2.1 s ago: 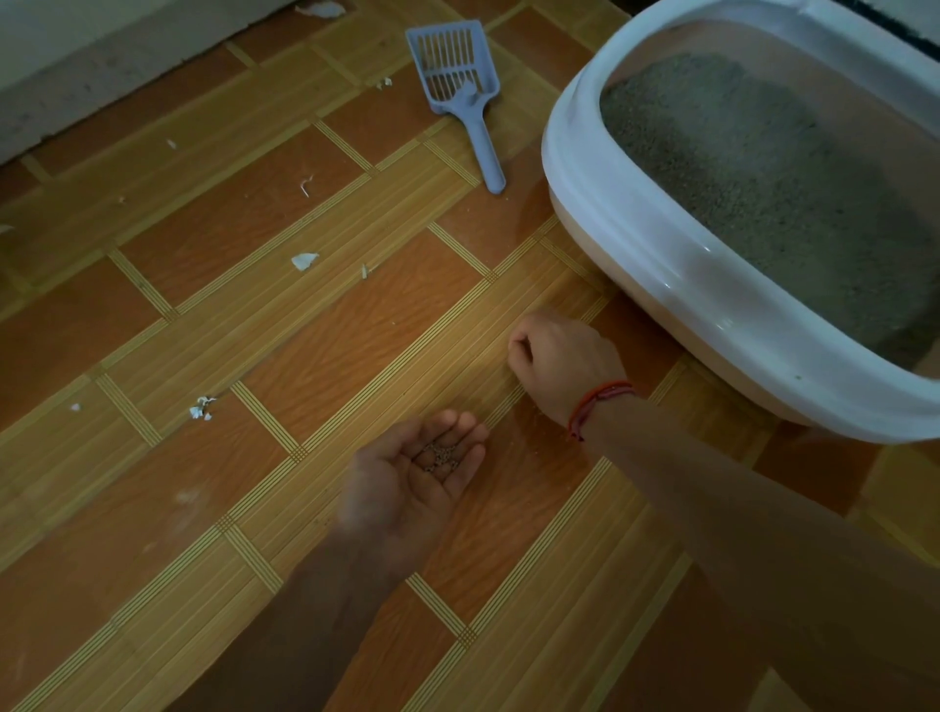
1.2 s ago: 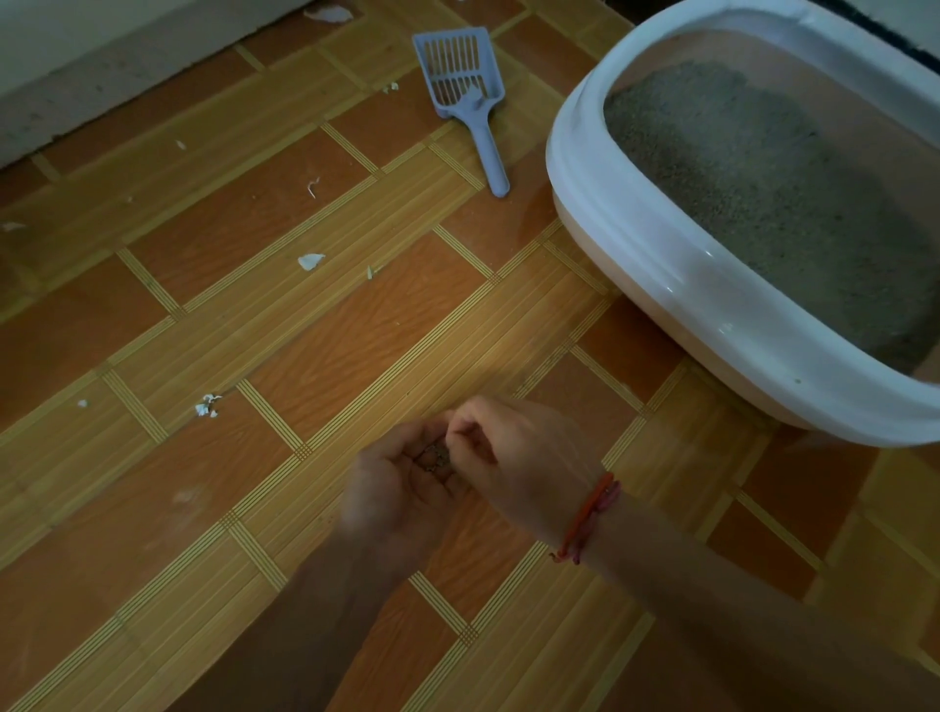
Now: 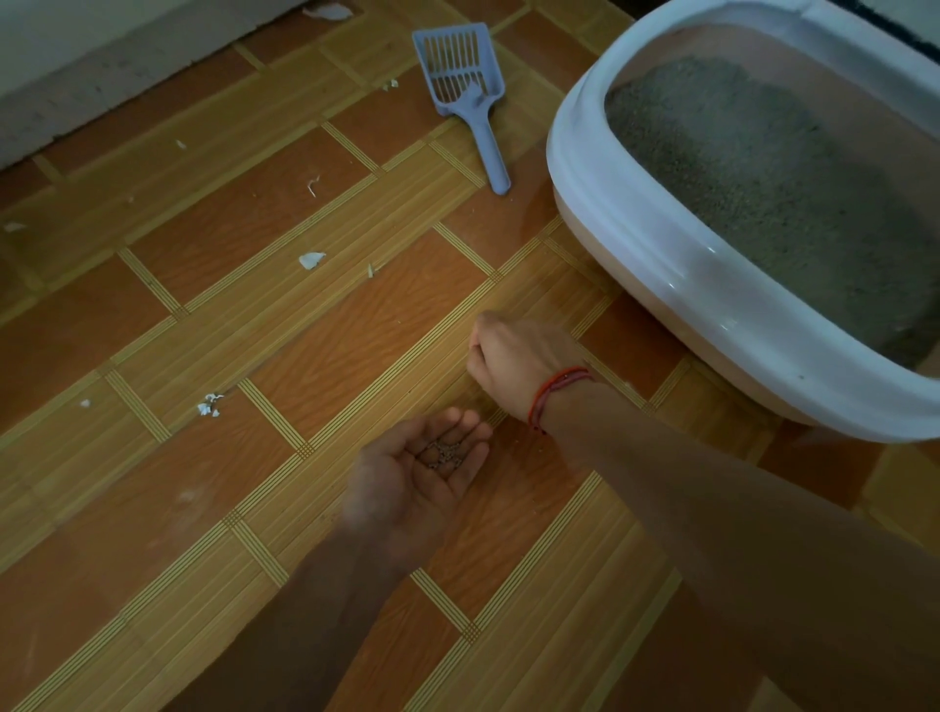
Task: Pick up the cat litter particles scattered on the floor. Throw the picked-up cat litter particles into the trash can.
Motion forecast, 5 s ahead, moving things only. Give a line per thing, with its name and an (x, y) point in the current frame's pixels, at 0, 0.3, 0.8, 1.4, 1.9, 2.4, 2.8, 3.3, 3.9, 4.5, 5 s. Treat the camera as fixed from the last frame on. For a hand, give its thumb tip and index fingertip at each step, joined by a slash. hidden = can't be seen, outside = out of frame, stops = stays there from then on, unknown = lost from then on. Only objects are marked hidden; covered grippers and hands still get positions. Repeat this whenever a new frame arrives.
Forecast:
handful of grey cat litter particles: (444, 457) (434, 454) (428, 463) (400, 491) (173, 671) hidden hidden hidden hidden hidden hidden
left hand: (439, 417)/(473, 416) (432, 416)/(467, 414) (432, 420)/(454, 446) (375, 449)/(421, 439) (139, 498)/(236, 489) unknown
right hand: (475, 338)/(482, 341) (459, 357)/(462, 364) (437, 445)/(445, 445) (503, 420)/(504, 388) (688, 428)/(652, 338) unknown

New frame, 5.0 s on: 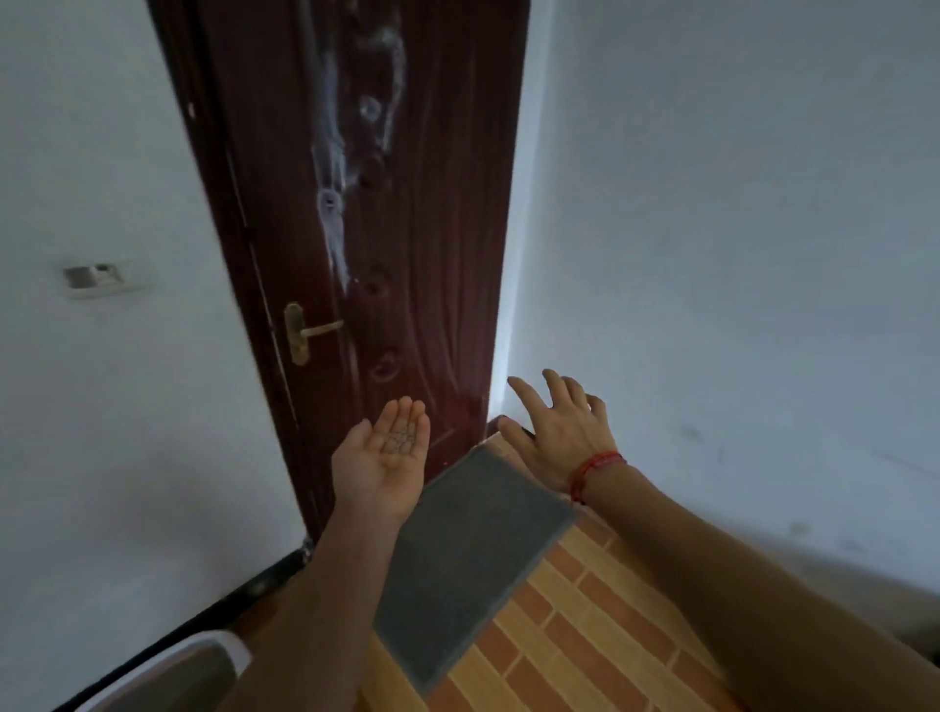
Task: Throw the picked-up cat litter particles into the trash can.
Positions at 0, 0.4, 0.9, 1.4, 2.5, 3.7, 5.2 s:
handful of grey cat litter particles: (401, 439) (637, 460) (782, 538) (844, 575) outside (833, 632) hidden
left hand: (376, 423)/(403, 405) (616, 431)/(649, 427) (769, 501)/(808, 509) (829, 534)/(876, 549) (939, 550)/outside (832, 619)/(846, 633) (819, 662)/(816, 660)
right hand: (504, 417)/(515, 379) (759, 473)/(771, 434) outside outside outside (913, 660)/(923, 657) (860, 684)/(867, 685)

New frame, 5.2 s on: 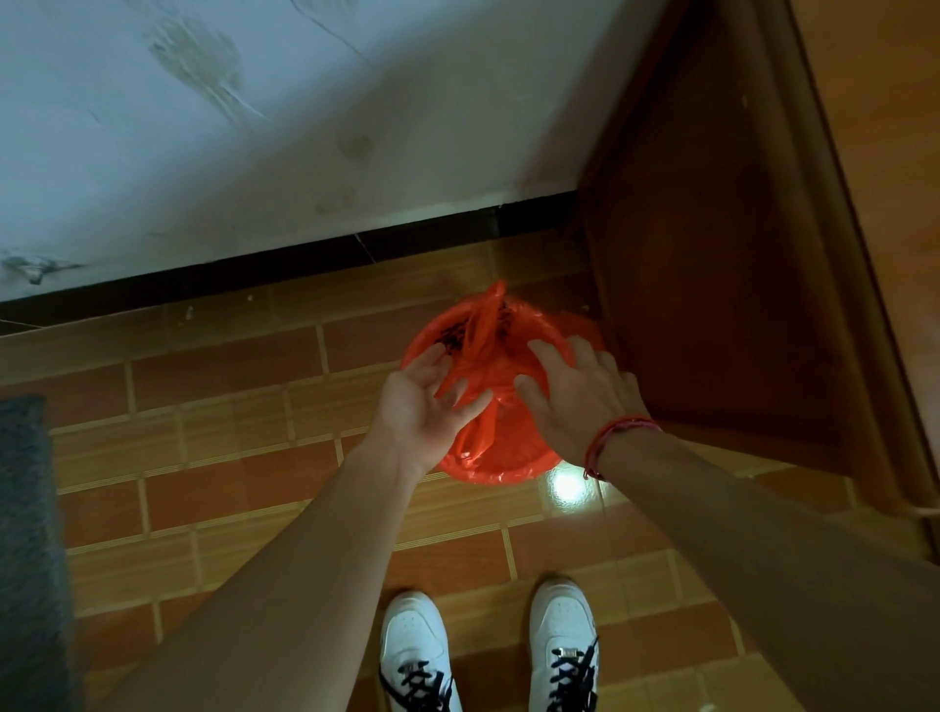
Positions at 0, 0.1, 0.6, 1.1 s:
left hand: (451, 378)/(451, 353) (453, 387)/(451, 358) (436, 386)/(449, 372) (434, 373)/(438, 395)

